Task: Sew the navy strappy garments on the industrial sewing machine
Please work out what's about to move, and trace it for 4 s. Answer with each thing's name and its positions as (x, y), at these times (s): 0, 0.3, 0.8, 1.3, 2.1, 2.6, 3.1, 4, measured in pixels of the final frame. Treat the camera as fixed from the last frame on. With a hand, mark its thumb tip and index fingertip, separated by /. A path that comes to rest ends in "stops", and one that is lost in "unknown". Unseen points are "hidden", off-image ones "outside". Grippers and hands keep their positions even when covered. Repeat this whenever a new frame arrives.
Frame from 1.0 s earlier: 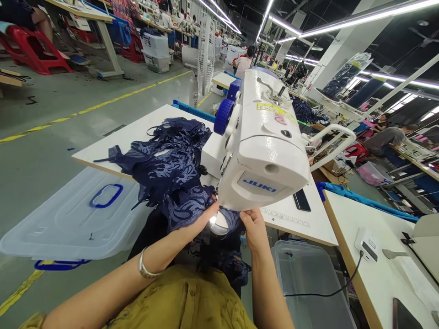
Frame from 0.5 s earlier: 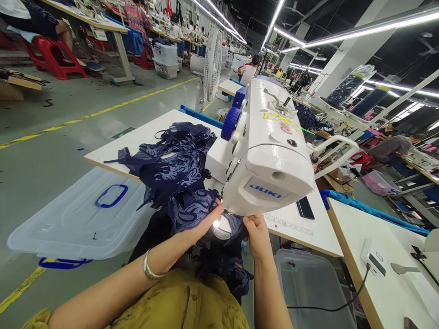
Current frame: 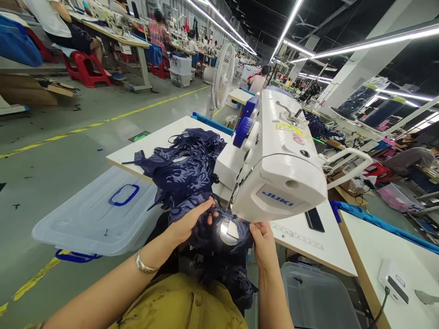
navy patterned strappy garment: (221, 239) (216, 237) (215, 239) (219, 264) (227, 275) (231, 279) (233, 275) hidden
navy patterned strappy garment: hidden hidden hidden (173, 206) (180, 218) (132, 196) (134, 198) (194, 258)
right hand: (251, 223)/(250, 212) (248, 223)/(247, 212) (249, 224)/(247, 219) (262, 278)/(260, 282) (257, 295)/(257, 294) (260, 296)/(258, 295) (256, 272)/(252, 264) (217, 256)/(211, 266)

